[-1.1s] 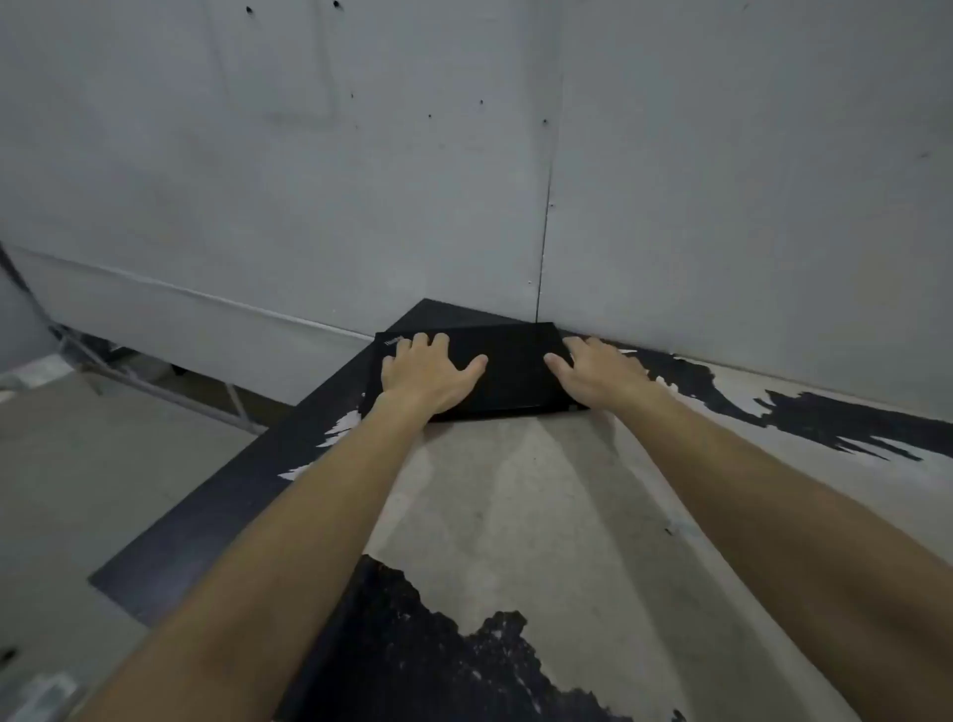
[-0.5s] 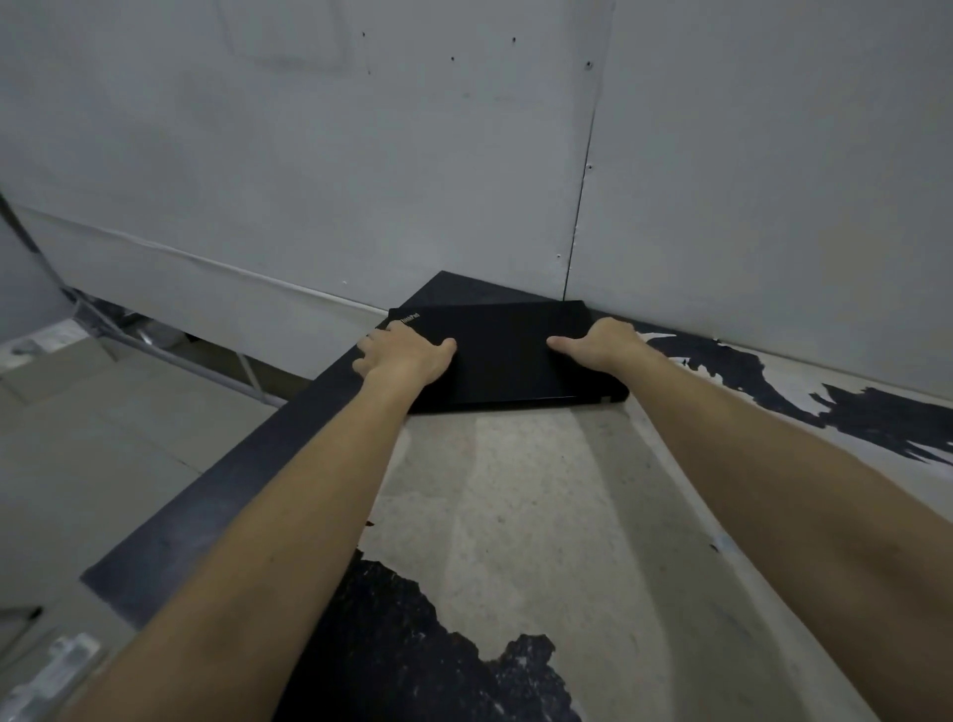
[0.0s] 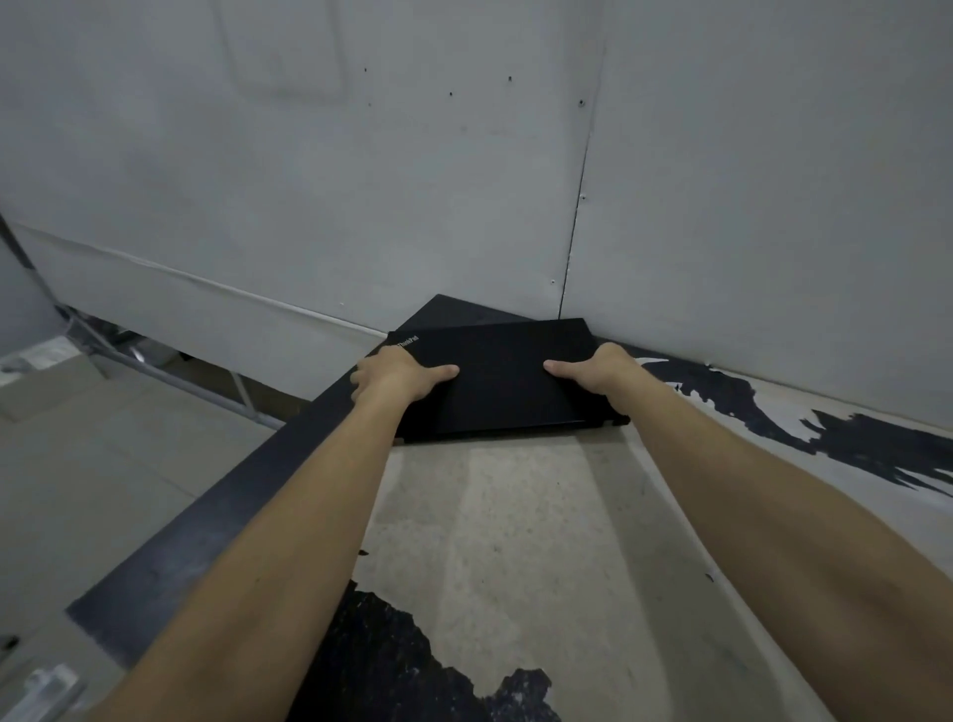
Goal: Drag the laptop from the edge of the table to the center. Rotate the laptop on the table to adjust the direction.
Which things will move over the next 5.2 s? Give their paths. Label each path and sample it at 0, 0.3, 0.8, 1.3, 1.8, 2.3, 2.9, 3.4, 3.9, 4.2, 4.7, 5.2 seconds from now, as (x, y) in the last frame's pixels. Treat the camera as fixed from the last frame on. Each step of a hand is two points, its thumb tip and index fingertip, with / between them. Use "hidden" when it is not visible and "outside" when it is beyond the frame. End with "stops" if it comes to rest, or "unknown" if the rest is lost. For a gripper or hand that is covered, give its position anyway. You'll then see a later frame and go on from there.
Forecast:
black ThinkPad laptop: (496, 377) (520, 378) (634, 415) (818, 513) (911, 528) outside (907, 512) (900, 557) (906, 580) (937, 588) outside (942, 497)
left hand: (462, 364)/(394, 370) (480, 365)/(402, 351) (580, 391)/(483, 352) (747, 465)/(627, 397) (781, 430)/(670, 380) (871, 437)/(816, 439) (774, 423)/(759, 428) (796, 456)/(802, 473) (826, 476)/(825, 487) (837, 481)/(838, 489) (828, 471)/(828, 477) (796, 446)/(782, 444)
right hand: (543, 362)/(583, 372) (570, 364)/(607, 377) (699, 414)/(723, 427) outside/(931, 525) outside outside outside outside outside outside outside outside

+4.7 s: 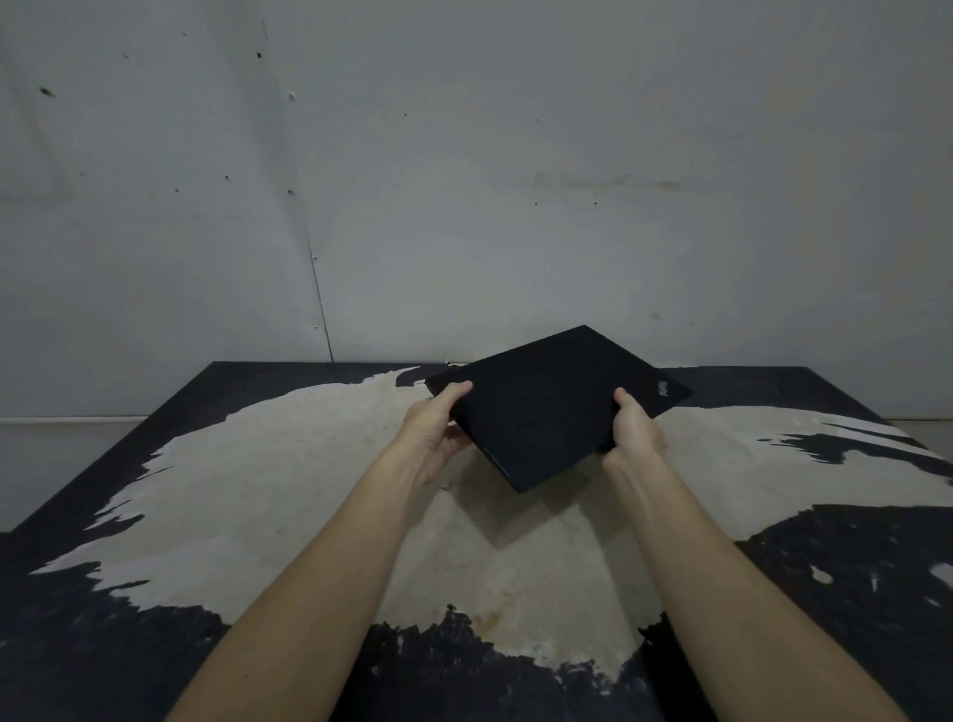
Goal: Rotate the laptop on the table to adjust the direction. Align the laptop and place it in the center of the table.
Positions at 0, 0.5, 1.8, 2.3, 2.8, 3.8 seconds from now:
black ThinkPad laptop: (554, 399) (527, 384) (518, 443) (530, 457) stops
left hand: (473, 389)/(477, 393) (455, 380)/(458, 385) (438, 424)/(414, 412) (447, 435)/(427, 428) (452, 443)/(433, 444) (488, 463)/(445, 433)
right hand: (608, 389)/(610, 397) (602, 374)/(584, 382) (572, 439)/(590, 434) (574, 449)/(600, 448) (581, 448)/(616, 447) (565, 461)/(596, 434)

